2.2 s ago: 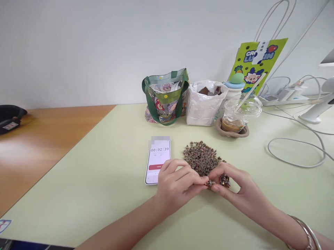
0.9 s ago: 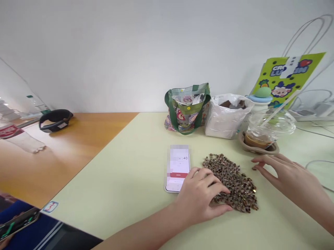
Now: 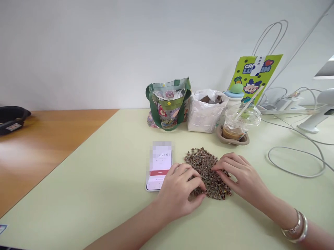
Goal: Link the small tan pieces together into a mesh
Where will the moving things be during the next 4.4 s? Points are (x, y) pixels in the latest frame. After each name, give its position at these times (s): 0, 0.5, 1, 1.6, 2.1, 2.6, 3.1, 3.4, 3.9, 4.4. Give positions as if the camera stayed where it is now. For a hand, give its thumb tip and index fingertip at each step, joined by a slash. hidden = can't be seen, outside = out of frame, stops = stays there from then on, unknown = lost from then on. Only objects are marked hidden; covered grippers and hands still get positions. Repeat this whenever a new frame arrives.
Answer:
small tan metal piece: hidden hidden (206, 194) (209, 186) (209, 187) (209, 187) (208, 182) (204, 179) (209, 182) (208, 187)
left hand: (205, 195)/(204, 190) (204, 186)/(202, 189) (219, 207)/(209, 186) (205, 187)/(203, 185) (206, 186)/(200, 187) (207, 186)/(199, 188) (203, 184)/(199, 183) (198, 179)/(198, 180) (202, 182)/(197, 185) (206, 186)/(199, 189)
right hand: (220, 172)/(215, 172) (220, 177)/(212, 175) (209, 199)/(205, 196) (212, 191)/(211, 188) (209, 190)/(208, 188) (210, 188)/(210, 188) (214, 185)/(214, 185) (224, 169)/(223, 165) (213, 184)/(212, 181) (210, 190)/(210, 188)

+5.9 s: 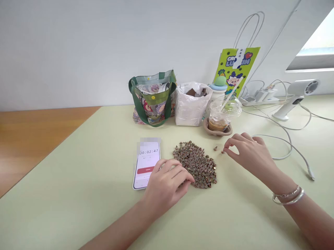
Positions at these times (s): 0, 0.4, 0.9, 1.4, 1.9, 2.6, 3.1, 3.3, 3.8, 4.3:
left hand: (189, 179)/(191, 182) (190, 179)/(193, 182) (189, 178)/(192, 181) (197, 185)/(193, 182) (191, 177)/(188, 176) (194, 184)/(188, 181) (195, 181)/(189, 180) (193, 179)/(189, 178) (193, 178)/(187, 179) (188, 179)/(188, 180)
right hand: (226, 149)/(228, 151) (214, 156)/(214, 157) (213, 156)/(214, 157) (200, 182)/(200, 184) (200, 175)/(196, 177) (195, 180)/(194, 181) (199, 180)/(196, 182) (198, 184)/(196, 177) (197, 180)/(196, 179) (198, 180)/(198, 182)

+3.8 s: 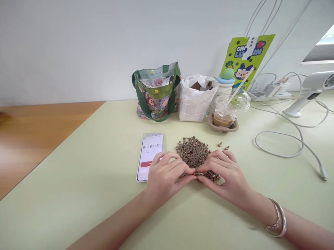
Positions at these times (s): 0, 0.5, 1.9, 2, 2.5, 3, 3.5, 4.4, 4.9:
small tan metal piece: (197, 174) (195, 174) (199, 177) (199, 177) (198, 175) (219, 146) (222, 149) stops
left hand: (195, 173)/(190, 173) (191, 173)/(190, 175) (195, 173)/(188, 182) (195, 174)/(189, 183) (195, 173)/(191, 178) (187, 168)/(193, 174) (188, 169)/(193, 178) (196, 176)/(197, 173) (197, 175)/(195, 175)
right hand: (200, 174)/(199, 174) (201, 175)/(201, 177) (200, 176)/(199, 182) (200, 177)/(200, 182) (201, 176)/(202, 178) (222, 145)/(224, 147) (222, 148)/(220, 149) (201, 178)/(198, 179) (202, 173)/(201, 172)

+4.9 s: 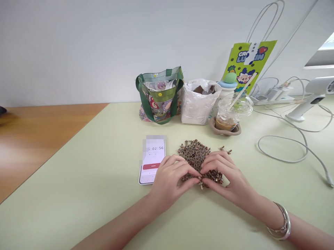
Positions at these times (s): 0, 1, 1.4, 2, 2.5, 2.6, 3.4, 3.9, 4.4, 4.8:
small tan metal piece: (201, 178) (201, 178) (199, 171) (201, 182) (202, 183) (203, 183) (201, 180) (202, 183) (203, 175) (220, 155)
left hand: (199, 178)/(198, 178) (201, 181)/(194, 179) (192, 171)/(190, 174) (200, 180)/(194, 184) (199, 179)/(193, 188) (199, 180)/(192, 187) (197, 178)/(192, 184) (202, 181)/(191, 189) (197, 175)/(197, 177) (194, 173)/(198, 177)
right hand: (204, 177)/(204, 175) (202, 181)/(201, 180) (206, 174)/(206, 171) (203, 181)/(203, 184) (202, 181)/(206, 189) (202, 181)/(207, 189) (202, 179)/(206, 183) (201, 183)/(208, 188) (205, 172)/(207, 178) (224, 154)/(225, 155)

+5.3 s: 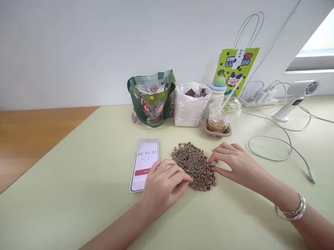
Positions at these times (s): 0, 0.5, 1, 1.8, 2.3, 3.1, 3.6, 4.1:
left hand: (187, 178)/(190, 181) (193, 183)/(194, 177) (191, 181)/(189, 182) (191, 181)/(187, 187) (192, 183)/(186, 187) (192, 181)/(186, 185) (190, 178)/(186, 179) (189, 178)/(185, 180)
right hand: (212, 167)/(212, 166) (203, 178)/(202, 181) (196, 183)/(193, 181) (193, 186)/(195, 185) (194, 187)/(198, 187) (196, 182)/(194, 184) (198, 179)/(197, 176) (197, 179)/(195, 177)

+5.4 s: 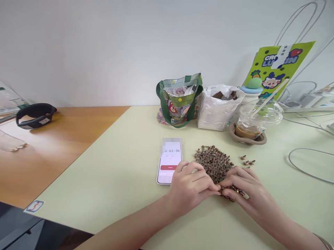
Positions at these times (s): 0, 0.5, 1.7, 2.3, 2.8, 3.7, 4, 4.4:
left hand: (220, 188)/(213, 189) (219, 186)/(213, 187) (221, 191)/(215, 190) (220, 188)/(215, 189) (221, 191)/(215, 189) (221, 191)/(216, 190) (221, 191)/(215, 190) (224, 195)/(213, 188)

